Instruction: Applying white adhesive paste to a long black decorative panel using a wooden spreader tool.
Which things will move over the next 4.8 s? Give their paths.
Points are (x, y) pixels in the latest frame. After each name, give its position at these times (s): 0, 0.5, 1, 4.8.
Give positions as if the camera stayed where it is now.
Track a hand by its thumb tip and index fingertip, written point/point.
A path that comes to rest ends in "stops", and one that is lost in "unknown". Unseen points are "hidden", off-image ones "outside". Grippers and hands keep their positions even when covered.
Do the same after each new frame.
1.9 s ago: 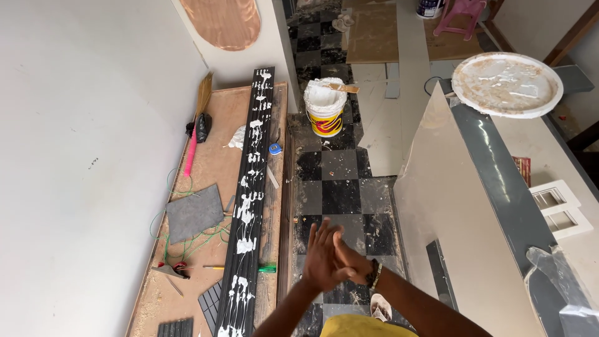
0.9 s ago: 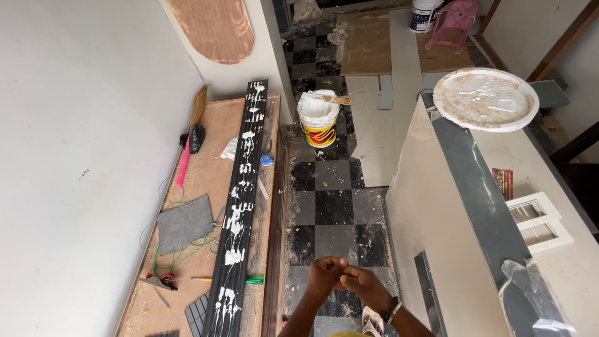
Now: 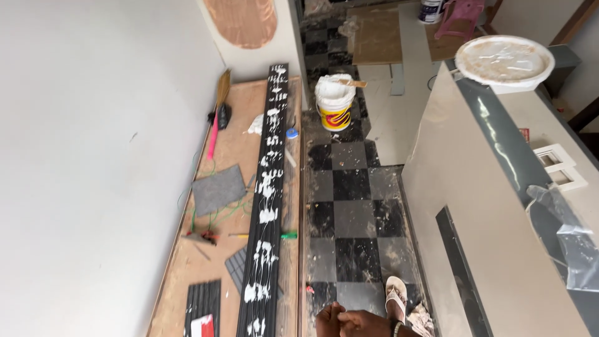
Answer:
red and white flat spreader: (202, 328) (202, 328) (202, 328) outside
left hand: (336, 300)/(343, 310) (313, 323)/(341, 329) outside unknown
right hand: (343, 326)/(337, 320) (333, 330)/(333, 334) outside outside

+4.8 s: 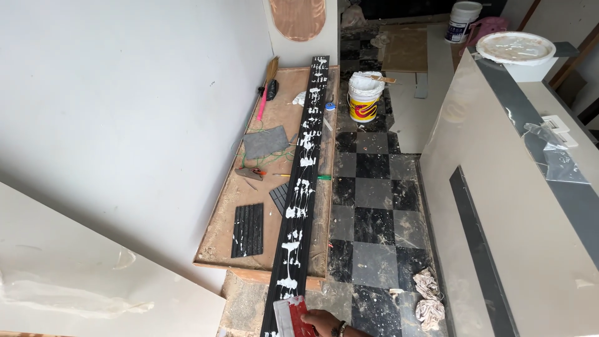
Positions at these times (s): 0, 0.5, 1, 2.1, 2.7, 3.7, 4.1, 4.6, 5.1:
red and white flat spreader: (294, 317) outside outside (285, 238) (247, 314) outside outside outside outside
right hand: (304, 315)/(300, 318) (359, 336)/outside outside (304, 237)/(302, 236) (280, 317)/(273, 303) (295, 332)/outside (278, 333)/outside (287, 334)/outside outside

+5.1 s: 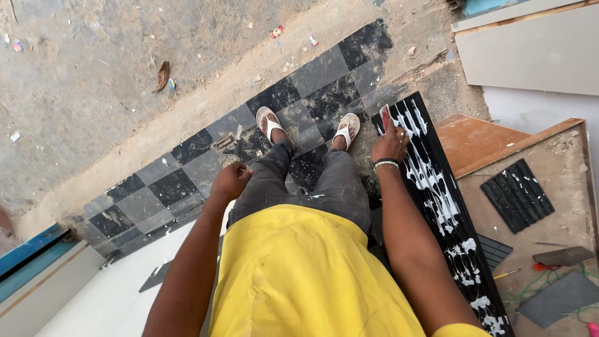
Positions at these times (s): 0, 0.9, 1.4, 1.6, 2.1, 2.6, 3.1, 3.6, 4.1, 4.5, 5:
red and white flat spreader: (387, 120) (428, 128) (396, 160) (436, 151) (435, 178) (433, 170) (396, 171) (393, 135) (398, 178) (401, 200) (421, 230)
left hand: (253, 175)/(244, 172) (363, 155)/(370, 161) (351, 147)/(388, 151) (352, 149)/(388, 155) (360, 150)/(393, 168) (357, 142)/(388, 162) (356, 118)/(383, 144) (364, 110)/(389, 135) (369, 109)/(390, 128) (383, 144)/(400, 165) (384, 157)/(408, 179)
right hand: (383, 140)/(392, 124) (435, 137)/(436, 126) (408, 173)/(405, 158) (437, 166)/(440, 149) (433, 196)/(440, 177) (431, 188)/(444, 168) (402, 181)/(409, 165) (385, 153)/(402, 138) (394, 193)/(408, 176) (398, 214)/(408, 199) (418, 242)/(431, 230)

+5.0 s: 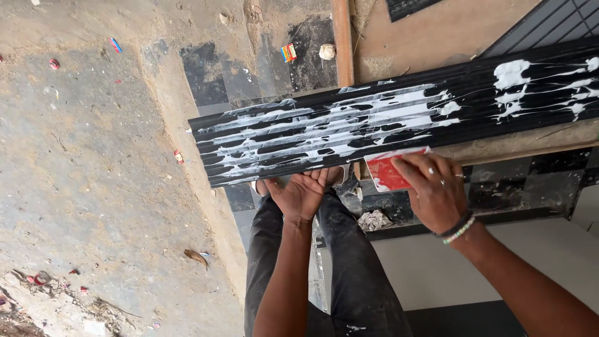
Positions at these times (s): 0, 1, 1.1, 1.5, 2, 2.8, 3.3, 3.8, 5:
red and white flat spreader: (395, 168) (421, 156) (442, 152) (465, 150) (488, 143) (556, 78) outside outside outside
left hand: (263, 175)/(305, 156) (284, 162)/(323, 140) (289, 164)/(326, 145) (295, 177)/(328, 155) (326, 198)/(344, 175) (394, 164)/(410, 156) (510, 73)/(465, 54) (578, 64)/(532, 56) (500, 166)/(479, 164)
right hand: (414, 178)/(400, 157) (440, 167)/(425, 148) (457, 164)/(445, 144) (477, 166)/(467, 141) (505, 154)/(491, 135) (566, 93)/(560, 67) outside outside outside

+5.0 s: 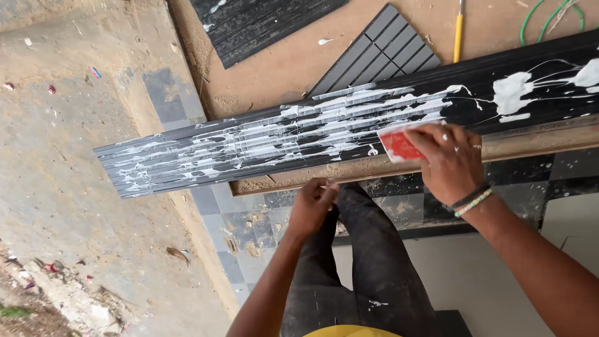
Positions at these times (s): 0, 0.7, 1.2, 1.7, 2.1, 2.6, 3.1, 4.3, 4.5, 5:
red and white flat spreader: (408, 141) (486, 99) (457, 125) (494, 133) (540, 88) (572, 92) outside outside outside outside
left hand: (337, 192)/(331, 188) (354, 208)/(358, 201) (397, 192)/(395, 184) (403, 179)/(398, 169) (434, 183)/(430, 173) (439, 201)/(438, 193) (456, 214)/(457, 206) (553, 149)/(547, 151) (554, 151)/(545, 155) outside
right hand: (428, 157)/(408, 133) (495, 125)/(493, 90) (470, 137)/(456, 115) (511, 145)/(497, 122) (552, 107)/(539, 79) (588, 105)/(574, 81) outside outside outside outside

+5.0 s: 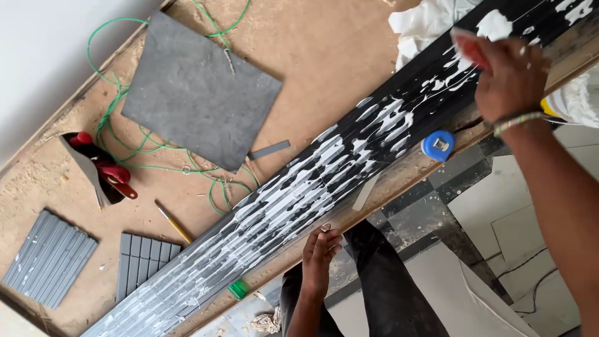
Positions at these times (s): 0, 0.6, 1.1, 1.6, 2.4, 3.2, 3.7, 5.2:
red and white flat spreader: (472, 51) (406, 98) (427, 71) (485, 23) (500, 48) outside outside outside
left hand: (320, 234)/(330, 228) (330, 222)/(338, 216) (340, 225)/(349, 220) (352, 194)/(368, 182) (372, 195)/(377, 186) (377, 207)/(381, 199) (446, 181)/(453, 172) (595, 48)/(573, 53)
right hand: (491, 76)/(486, 50) (417, 115)/(409, 86) (449, 83)/(427, 68) (508, 35)/(494, 16) (520, 56)/(512, 28) outside outside outside

